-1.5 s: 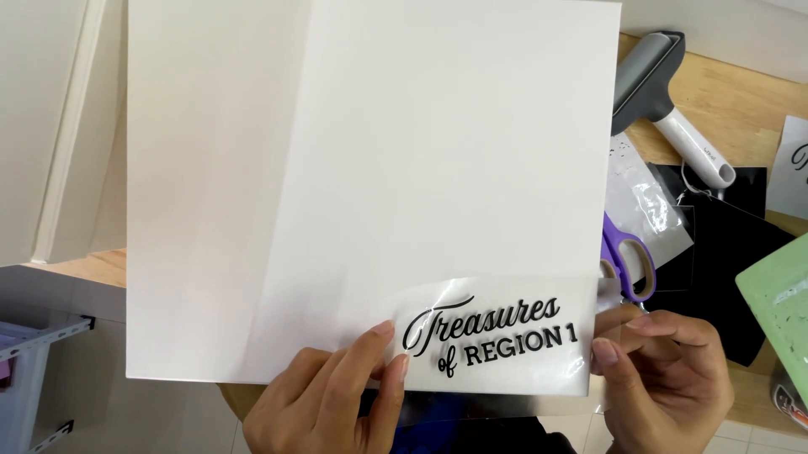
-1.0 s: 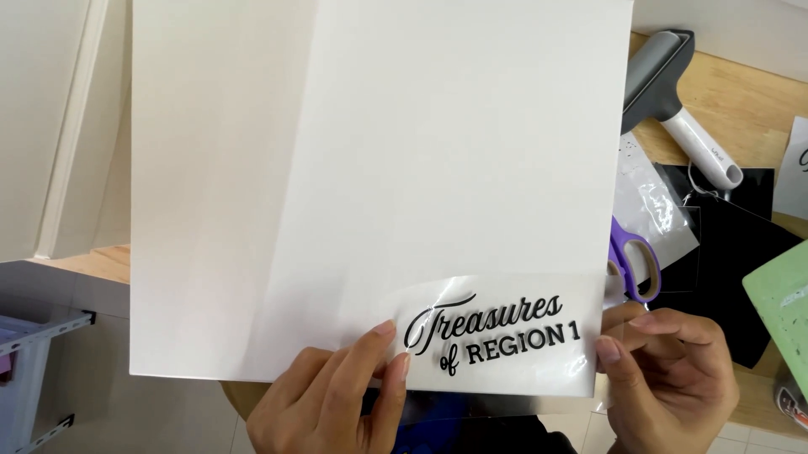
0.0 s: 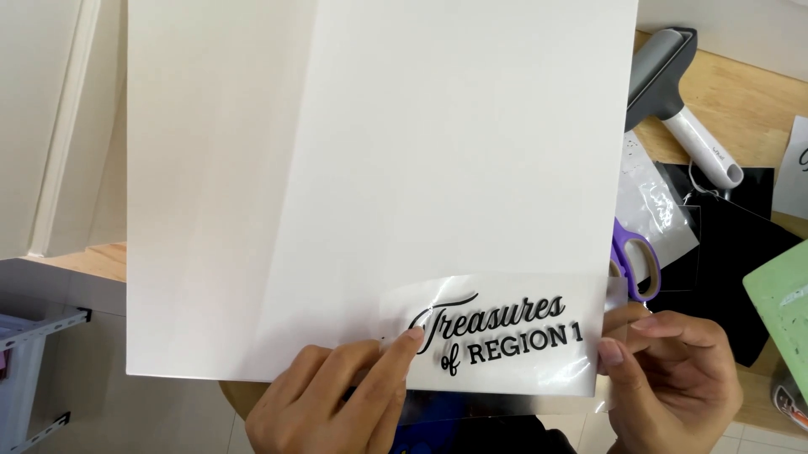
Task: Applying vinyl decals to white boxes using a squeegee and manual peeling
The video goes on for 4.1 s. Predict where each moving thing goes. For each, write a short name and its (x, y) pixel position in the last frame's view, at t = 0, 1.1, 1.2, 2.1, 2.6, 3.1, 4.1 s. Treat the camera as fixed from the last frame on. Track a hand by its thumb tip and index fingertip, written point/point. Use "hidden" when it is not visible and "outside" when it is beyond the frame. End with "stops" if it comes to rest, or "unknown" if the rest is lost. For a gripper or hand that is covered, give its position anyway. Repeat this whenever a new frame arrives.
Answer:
left hand: (394, 339)/(416, 335) (384, 341)/(414, 334) (373, 345)/(415, 335) (384, 337)/(415, 335) (377, 342)/(415, 336) (380, 337)/(417, 334) (397, 331)/(417, 327)

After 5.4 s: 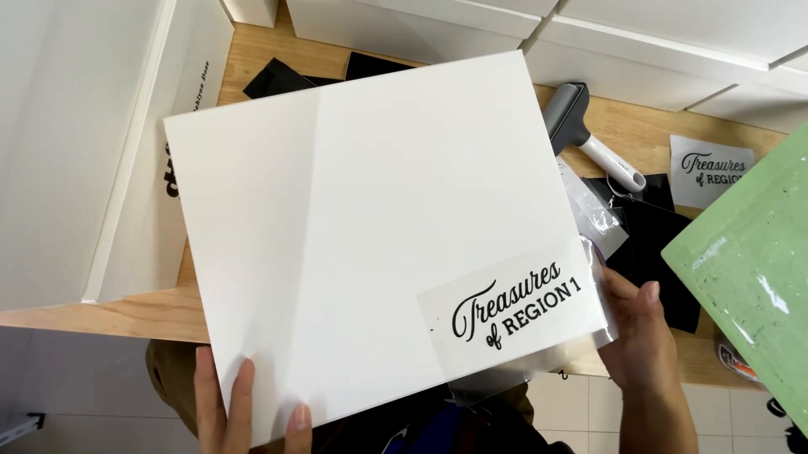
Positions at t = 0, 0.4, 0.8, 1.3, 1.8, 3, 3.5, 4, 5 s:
left hand: (318, 419)/(280, 393) (439, 397)/(451, 355) (444, 350)/(461, 331) (440, 359)/(459, 333) (438, 357)/(459, 335) (438, 353)/(454, 343) (435, 349)/(447, 345) (437, 357)/(449, 350) (443, 374)/(427, 351)
right hand: (656, 283)/(579, 260) (629, 317)/(596, 273) (532, 362)/(514, 328) (550, 342)/(539, 312) (581, 303)/(563, 275) (517, 306)/(498, 279) (503, 334)/(485, 302) (500, 373)/(483, 335) (485, 344)/(492, 348)

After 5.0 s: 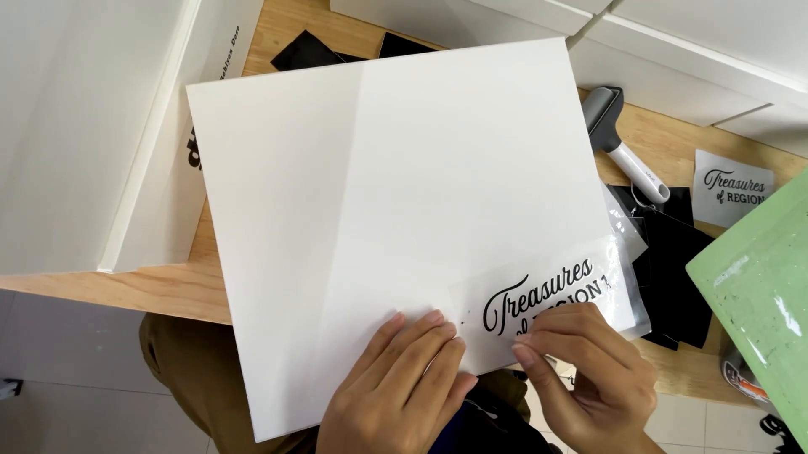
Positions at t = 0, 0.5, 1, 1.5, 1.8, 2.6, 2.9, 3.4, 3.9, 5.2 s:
left hand: (476, 369)/(458, 344) (475, 368)/(457, 344) (493, 369)/(500, 340) (478, 357)/(483, 374) (469, 354)/(480, 374) (459, 342)/(478, 364) (461, 337)/(466, 337) (451, 339)/(472, 342) (464, 337)/(472, 341) (496, 344)/(498, 376)
right hand: (517, 341)/(524, 346) (539, 332)/(539, 340) (499, 367)/(515, 357) (533, 399)/(518, 352) (528, 349)/(517, 342) (534, 432)/(533, 372) (525, 357)/(528, 364) (545, 349)/(544, 357) (562, 340)/(554, 344) (532, 356)/(523, 349)

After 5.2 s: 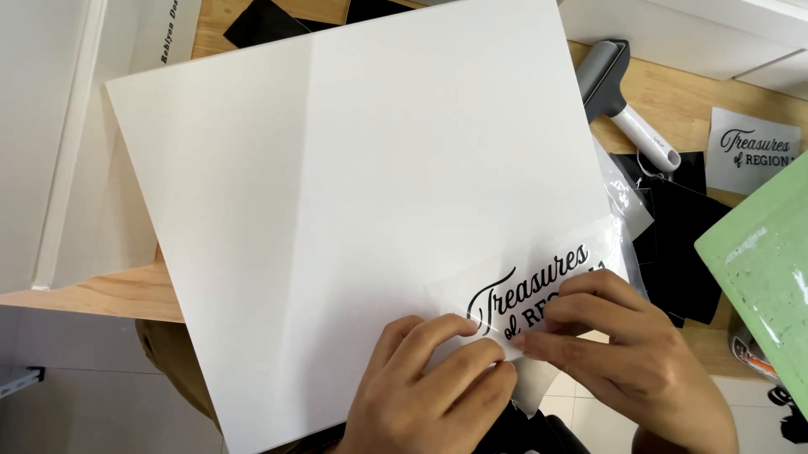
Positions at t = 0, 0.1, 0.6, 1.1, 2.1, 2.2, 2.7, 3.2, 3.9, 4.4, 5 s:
clear transfer tape sheet: (537, 301) (536, 302) (539, 298) (549, 291) (557, 287) (558, 287) (557, 290) (556, 301) (548, 304) (555, 312) (563, 289)
left hand: (492, 343)/(496, 378) (494, 341)/(495, 378) (500, 333)/(488, 355) (481, 329)/(493, 343) (473, 333)/(487, 352) (472, 333)/(486, 351) (475, 326)/(492, 343) (524, 333)/(531, 354) (502, 345)/(506, 362) (502, 349)/(518, 359) (498, 322)/(514, 325)
right hand: (534, 349)/(524, 341) (532, 351)/(527, 345) (552, 440)/(538, 361) (567, 317)/(562, 328) (609, 308)/(591, 316) (613, 307)/(594, 316) (609, 319)/(599, 326) (578, 426)/(560, 334) (551, 336)/(538, 330) (565, 400)/(558, 354) (596, 306)/(593, 318)

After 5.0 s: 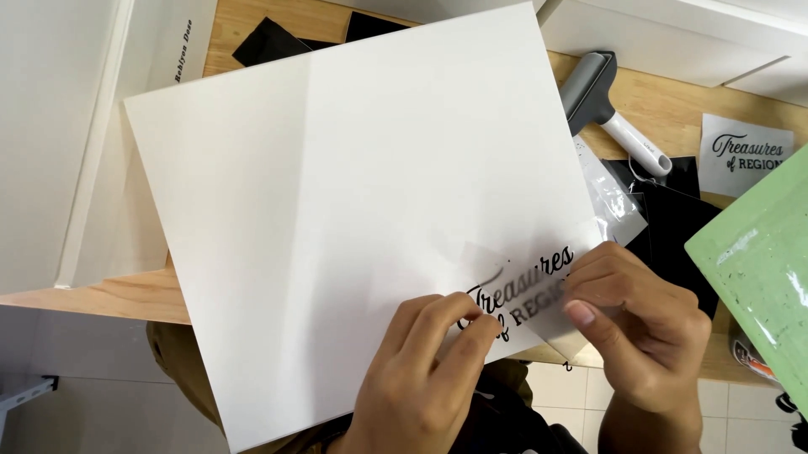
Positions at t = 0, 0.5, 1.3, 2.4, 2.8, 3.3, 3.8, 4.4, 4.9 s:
clear transfer tape sheet: (542, 289) (553, 285) (561, 273) (564, 297) (536, 309) (529, 314) (532, 314) (543, 299) (570, 288)
left hand: (476, 319)/(490, 322) (481, 324)/(489, 329) (474, 322)/(489, 329) (494, 323)/(512, 297) (503, 337)/(513, 345) (486, 328)/(504, 352) (487, 328)/(506, 350) (506, 346)/(524, 338) (485, 329)/(494, 327)
right hand: (571, 305)/(570, 317) (591, 300)/(582, 310) (624, 297)/(610, 304) (602, 332)/(595, 328) (544, 422)/(538, 337) (545, 309)/(527, 301) (549, 308)/(532, 300) (546, 356)/(558, 360) (618, 330)/(613, 337)

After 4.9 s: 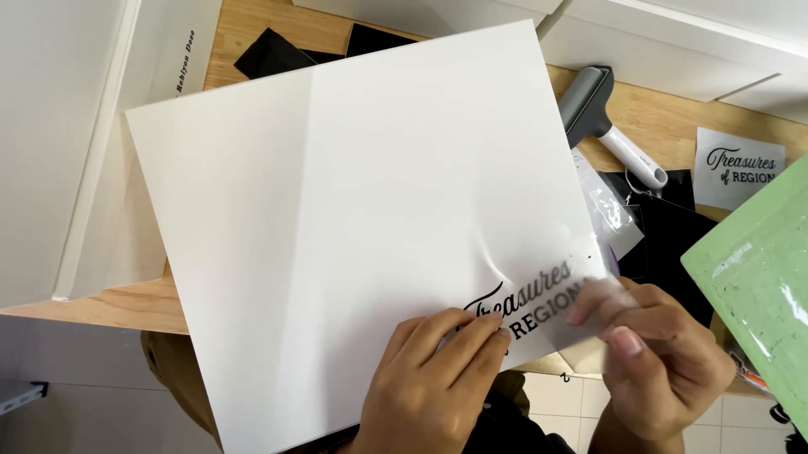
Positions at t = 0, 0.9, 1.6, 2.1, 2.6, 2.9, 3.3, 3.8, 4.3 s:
clear transfer tape sheet: (574, 296) (612, 282) (631, 271) (648, 264) (657, 257) (666, 254) (675, 252) (684, 252) (693, 247)
right hand: (622, 338)/(616, 344) (658, 324)/(640, 333) (690, 322)/(672, 333) (714, 315)/(692, 331) (735, 311)/(711, 325) (749, 303)/(725, 317) (765, 296)/(738, 312) (791, 294)/(756, 307) outside/(777, 307)

